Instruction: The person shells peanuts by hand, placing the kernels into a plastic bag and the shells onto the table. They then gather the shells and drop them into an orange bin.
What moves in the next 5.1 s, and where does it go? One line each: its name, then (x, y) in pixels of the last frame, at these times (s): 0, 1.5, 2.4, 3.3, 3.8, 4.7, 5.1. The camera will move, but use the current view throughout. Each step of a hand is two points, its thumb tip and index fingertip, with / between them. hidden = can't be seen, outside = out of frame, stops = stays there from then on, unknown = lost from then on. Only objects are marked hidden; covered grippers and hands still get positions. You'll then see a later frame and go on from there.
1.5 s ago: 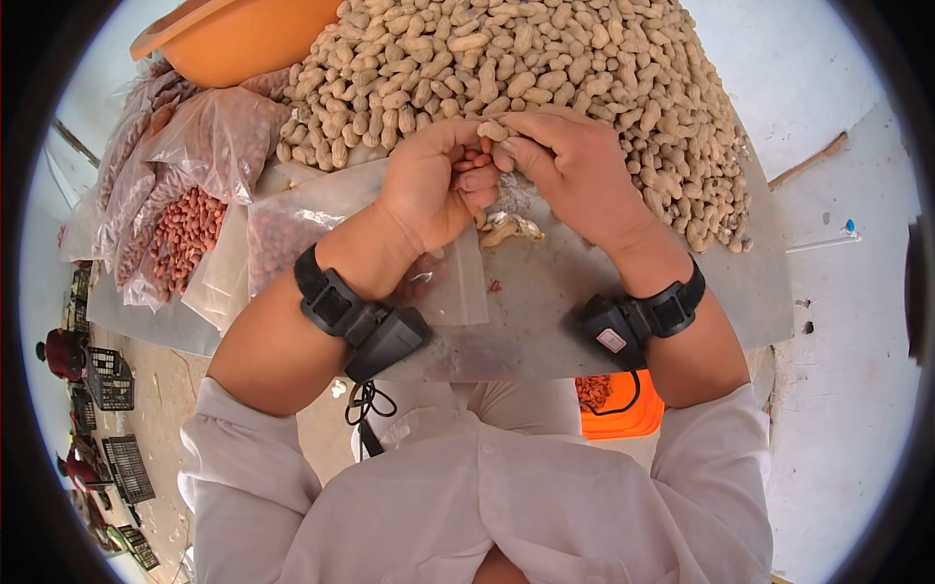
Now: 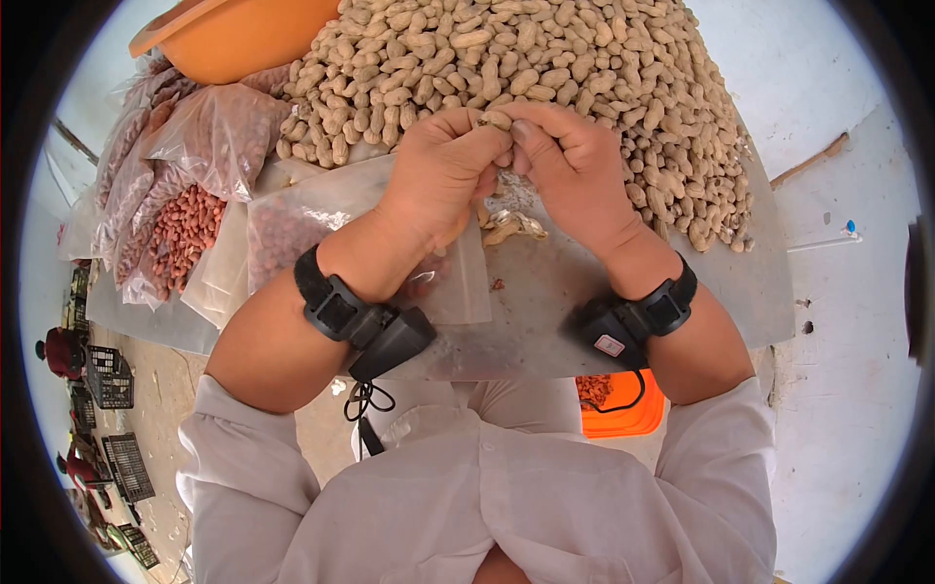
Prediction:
peanut pod: (495, 120) (504, 137) hidden hidden hidden hidden hidden
peanut pod: hidden hidden hidden (529, 110) (511, 124) (512, 133) (508, 122)
left hand: (508, 134)/(502, 146) (490, 128)/(507, 120) (452, 99)/(473, 97) (489, 118)/(508, 114) (509, 120)/(516, 114) (509, 130)/(506, 141) (500, 112)/(503, 126)
right hand: (522, 125)/(502, 116) (511, 153)/(502, 125) (535, 172)/(531, 157) (543, 121)/(540, 108) (524, 141)/(524, 125) (511, 153)/(496, 121) (514, 135)/(503, 116)

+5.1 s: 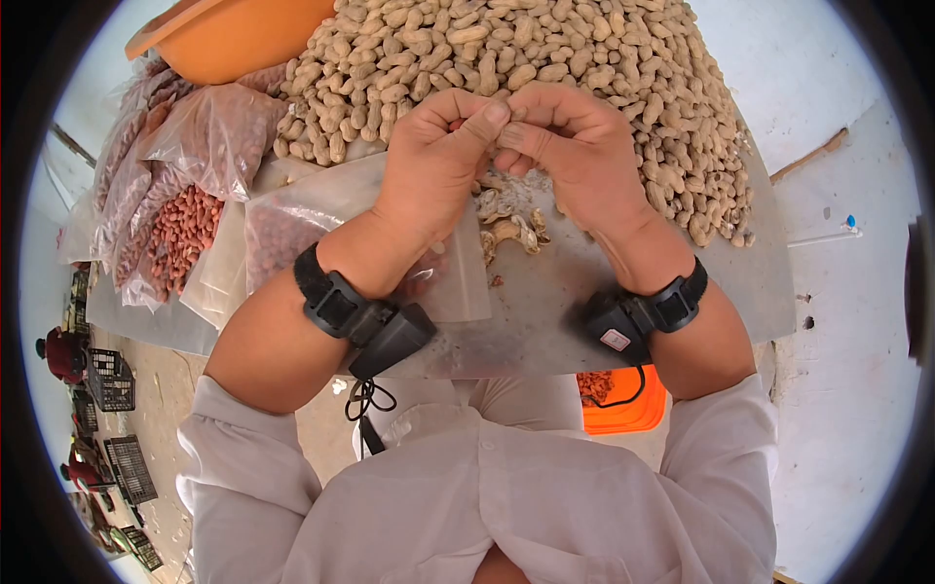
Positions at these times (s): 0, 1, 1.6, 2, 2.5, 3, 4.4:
handful of red peanut kernels: (468, 139) (476, 153) (446, 137) (448, 137) (463, 132) (474, 139) hidden
left hand: (498, 107)/(501, 121) (486, 124)/(490, 141) (457, 101)/(478, 93) (455, 97)/(477, 92) (513, 122)/(518, 110) (514, 137)/(514, 139) (484, 101)/(498, 118)
right hand: (512, 130)/(500, 111) (524, 145)/(503, 112) (533, 159)/(515, 148) (518, 155)/(505, 146) (538, 114)/(518, 87) (506, 151)/(491, 123) (520, 129)/(515, 102)

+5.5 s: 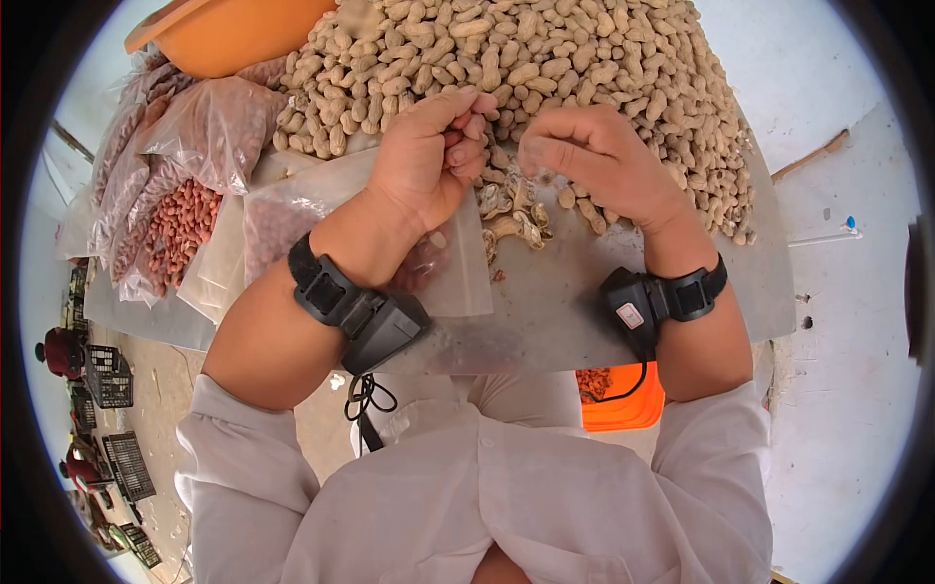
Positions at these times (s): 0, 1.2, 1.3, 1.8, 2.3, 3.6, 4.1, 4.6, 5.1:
handful of red peanut kernels: (450, 140) (464, 121) (464, 122) (466, 123) (469, 124) hidden hidden (479, 148) (471, 138)
left hand: (469, 91)/(486, 106) (514, 113)/(515, 105) (511, 110)/(515, 106) (507, 106)/(515, 94) (525, 119)/(526, 97) (501, 116)/(512, 124) (504, 118)/(516, 128) (497, 111)/(507, 124) (509, 115)/(518, 102)
right hand: (534, 159)/(532, 161) (542, 113)/(533, 91) (536, 120)/(527, 99) (537, 112)/(525, 95) (525, 120)/(514, 111) (531, 129)/(518, 110) (558, 127)/(557, 119) (566, 142)/(561, 136) (545, 115)/(546, 97)

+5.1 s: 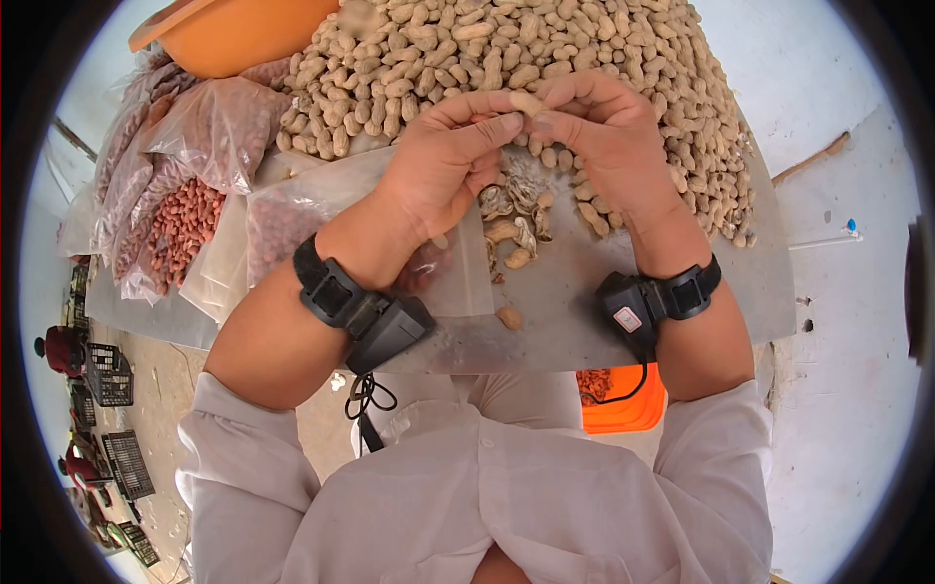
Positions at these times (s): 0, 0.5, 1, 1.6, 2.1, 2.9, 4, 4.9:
peanut pod: (527, 104) (516, 120) (518, 114) (521, 118) (525, 106) (538, 111) hidden hidden
handful of red peanut kernels: (473, 140) (465, 130) (463, 126) hidden hidden (467, 146) (458, 144) (470, 120)
left hand: (510, 117)/(519, 104) (516, 122)/(521, 123) (512, 111)/(517, 119) (497, 110)/(513, 121) (487, 96)/(510, 99) (482, 106)/(509, 107) (477, 96)/(497, 95) (517, 119)/(517, 118)
right hand: (546, 118)/(547, 100) (533, 138)/(516, 109) (522, 134)/(505, 104) (519, 137)/(508, 105) (526, 124)/(524, 79) (550, 124)/(532, 89) (551, 135)/(547, 122) (527, 131)/(518, 129)

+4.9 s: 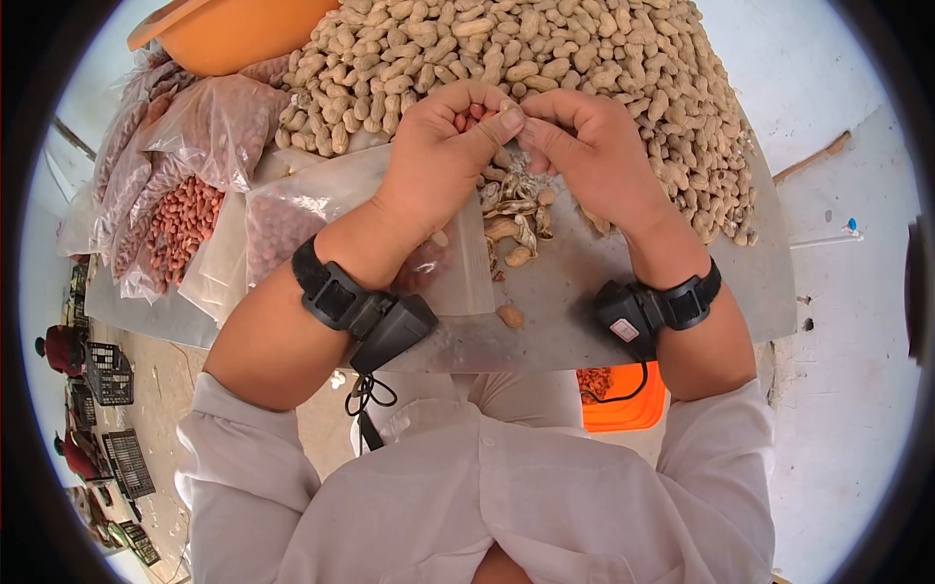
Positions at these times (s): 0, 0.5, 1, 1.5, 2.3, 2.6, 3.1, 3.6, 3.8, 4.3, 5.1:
peanut pod: (511, 112) (515, 115) (525, 118) (514, 98) (532, 96) hidden hidden hidden hidden hidden hidden
handful of red peanut kernels: (470, 117) (472, 119) (468, 117) (475, 140) (468, 136) (444, 122) (441, 122) (439, 122) (440, 121) (443, 124) (473, 141)
left hand: (517, 116)/(518, 114) (515, 117)/(511, 122) (512, 107)/(516, 110) (482, 96)/(507, 98) (466, 91)/(502, 108) (432, 78)/(477, 85) (428, 76)/(462, 86) (439, 74)/(454, 92) (441, 73)/(456, 93) (445, 75)/(458, 94) (484, 96)/(493, 121)
right hand: (528, 128)/(519, 126) (524, 128)/(525, 138) (537, 107)/(525, 118) (536, 106)/(525, 94) (554, 110)/(548, 94) (542, 166)/(525, 152) (565, 156)/(548, 149) (521, 200)/(506, 194) (507, 206)/(492, 202) (513, 217)/(493, 217) (516, 165)/(518, 160)

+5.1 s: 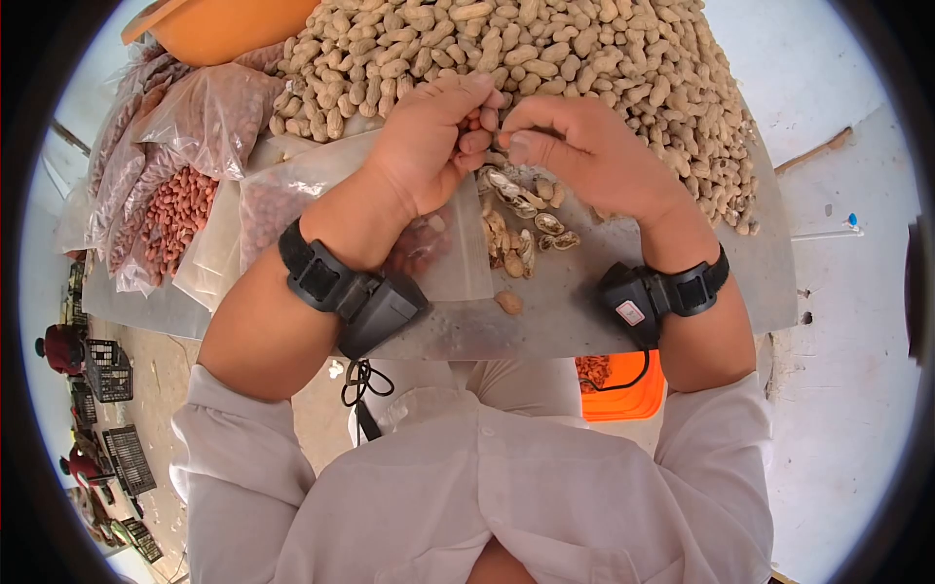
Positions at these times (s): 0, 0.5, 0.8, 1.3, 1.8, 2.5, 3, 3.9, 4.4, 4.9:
peanut pod: hidden hidden (553, 168) (525, 90) (521, 112) (515, 88) (515, 93) (527, 108) hidden hidden
handful of red peanut kernels: (470, 123) (467, 122) (465, 127) (479, 100) (484, 113) (485, 124) (485, 133) (476, 118) (455, 113) (458, 115)
left hand: (482, 78)/(492, 102) (484, 79)/(495, 97) (487, 86)/(500, 92) (518, 98)/(522, 90) (529, 110)/(533, 109) (497, 78)/(517, 91) (498, 83)/(511, 102) (477, 71)/(498, 98) (460, 58)/(480, 84) (467, 65)/(486, 85)
right hand: (515, 146)/(517, 142) (554, 172)/(546, 157) (559, 182)/(545, 166) (539, 96)/(533, 86) (515, 116)/(511, 106) (530, 101)/(529, 83) (526, 107)/(516, 75) (542, 126)/(531, 102) (574, 133)/(559, 118) (582, 146)/(569, 139)

